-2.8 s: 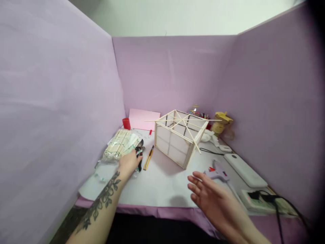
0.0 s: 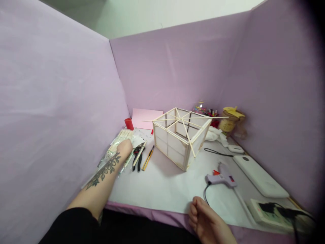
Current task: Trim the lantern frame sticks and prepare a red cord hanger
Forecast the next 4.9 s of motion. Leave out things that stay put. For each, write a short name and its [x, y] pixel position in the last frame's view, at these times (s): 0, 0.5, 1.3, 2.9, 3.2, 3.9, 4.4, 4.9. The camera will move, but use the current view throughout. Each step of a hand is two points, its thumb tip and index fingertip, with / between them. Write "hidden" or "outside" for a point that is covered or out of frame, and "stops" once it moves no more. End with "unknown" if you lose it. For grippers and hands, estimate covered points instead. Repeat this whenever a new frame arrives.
bunch of empty plastic wrappers: [104, 165] [106, 151] [111, 121] hidden hidden hidden hidden hidden
left hand: [133, 144]/[130, 142] [144, 130]/[141, 129] [110, 120]/[121, 127] unknown
right hand: [197, 201]/[196, 208] [197, 202]/[195, 211] [194, 215]/[184, 215] unknown

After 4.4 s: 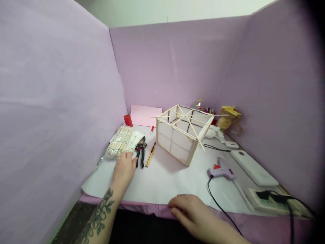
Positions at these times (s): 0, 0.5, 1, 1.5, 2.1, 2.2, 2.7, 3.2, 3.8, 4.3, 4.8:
wooden stick and paper lantern: [182, 134] [182, 134] [182, 134] [182, 134] [182, 134] [182, 134] [182, 134] [183, 132] [178, 132] [174, 133] [174, 132]
black pruning shears: [141, 150] [136, 151] [190, 192] [247, 192] [274, 194] [278, 198] [240, 187] [225, 185] [189, 172] [186, 163] [178, 165]
yellow utility knife: [151, 155] [151, 155] [151, 155] [151, 155] [151, 155] [152, 148] [136, 151] stops
left hand: [134, 158]/[132, 153] [138, 154]/[139, 153] [175, 231]/[179, 208] [215, 206]/[211, 206] [169, 168]/[167, 165] [152, 158]/[152, 155] [170, 146]/[170, 140] [182, 135]/[187, 134] [150, 133]/[154, 132] [159, 143]/[161, 143] [157, 143]/[160, 145]
right hand: [173, 210]/[168, 214] [180, 213]/[174, 221] [184, 240]/[160, 194] [217, 201]/[202, 186] [240, 198]/[234, 201] [241, 197]/[235, 198] [224, 201]/[218, 202] [232, 208]/[220, 198] [190, 189]/[186, 181] [186, 179]/[185, 172] [174, 176]/[174, 173]

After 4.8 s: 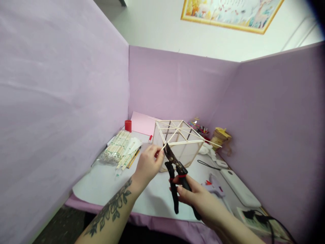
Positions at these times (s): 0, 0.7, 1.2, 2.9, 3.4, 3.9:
wooden stick and paper lantern: [177, 144] [177, 144] [179, 143] [185, 141] [181, 142] [182, 146]
black pruning shears: [178, 176] [176, 173] [175, 172] [216, 206] [267, 220] [238, 201]
left hand: [162, 151]/[163, 154] [163, 151]/[164, 154] [164, 150]/[165, 154] [192, 144]/[189, 143] [167, 137]/[169, 138] [160, 134]/[160, 134]
right hand: [176, 185]/[173, 183] [174, 178]/[170, 172] [169, 176]/[165, 179] [215, 219]/[206, 212] [256, 228]/[235, 218] [233, 209]/[222, 209]

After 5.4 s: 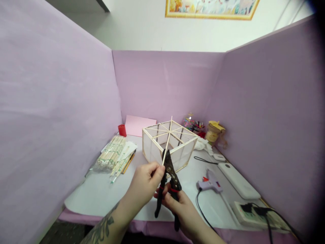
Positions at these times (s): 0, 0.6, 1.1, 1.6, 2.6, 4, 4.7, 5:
black pruning shears: [170, 184] [169, 185] [202, 195] hidden [250, 196] [193, 197] [179, 184] [179, 183]
left hand: [164, 166]/[158, 180] [164, 166]/[160, 180] [136, 170]/[134, 180] [155, 161]/[153, 162] [145, 125]/[150, 123] [162, 166]/[158, 176] [168, 171]/[166, 180] [168, 170]/[166, 181]
right hand: [165, 193]/[163, 191] [163, 189]/[159, 193] [185, 203]/[183, 207] unknown

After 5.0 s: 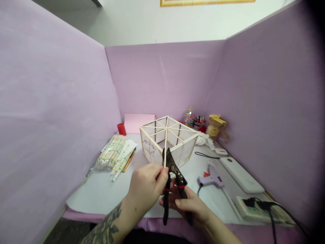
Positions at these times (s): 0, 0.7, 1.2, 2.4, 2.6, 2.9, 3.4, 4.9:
black pruning shears: [174, 182] [176, 186] [179, 197] [161, 198] [161, 198] [161, 198] [161, 198] [242, 161]
short wooden stick offcut: hidden [168, 160] [135, 169] hidden hidden hidden hidden hidden
left hand: [165, 168]/[163, 179] [168, 168]/[165, 181] [132, 173]/[129, 182] unknown
right hand: [177, 205]/[168, 188] [172, 191]/[168, 194] [173, 213]/[176, 212] outside/[57, 241] outside/[62, 241] outside/[69, 233] [162, 229]/[149, 222] [257, 171]/[257, 173]

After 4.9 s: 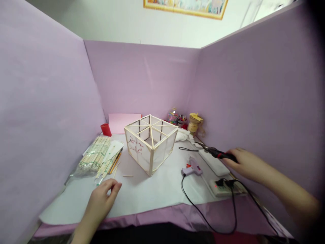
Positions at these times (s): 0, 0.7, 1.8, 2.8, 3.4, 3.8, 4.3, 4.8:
wooden stick and paper lantern: [151, 143] [151, 143] [151, 143] [151, 143] [150, 141] [148, 137] [147, 140] [151, 125]
black pruning shears: [214, 152] [113, 178] [112, 158] stops
left hand: [120, 184]/[118, 190] [114, 175]/[124, 176] [121, 171]/[120, 174] [122, 155]/[124, 154] [120, 155]/[123, 154] [120, 155]/[123, 153] [120, 157]/[124, 155] [122, 158]/[128, 156]
right hand: [225, 158]/[225, 160] [123, 216]/[119, 189] [198, 152]/[195, 153] [156, 125]/[151, 121] [150, 123]/[151, 127] [151, 119]/[147, 120] [150, 130]/[145, 124] [151, 111]/[153, 108]

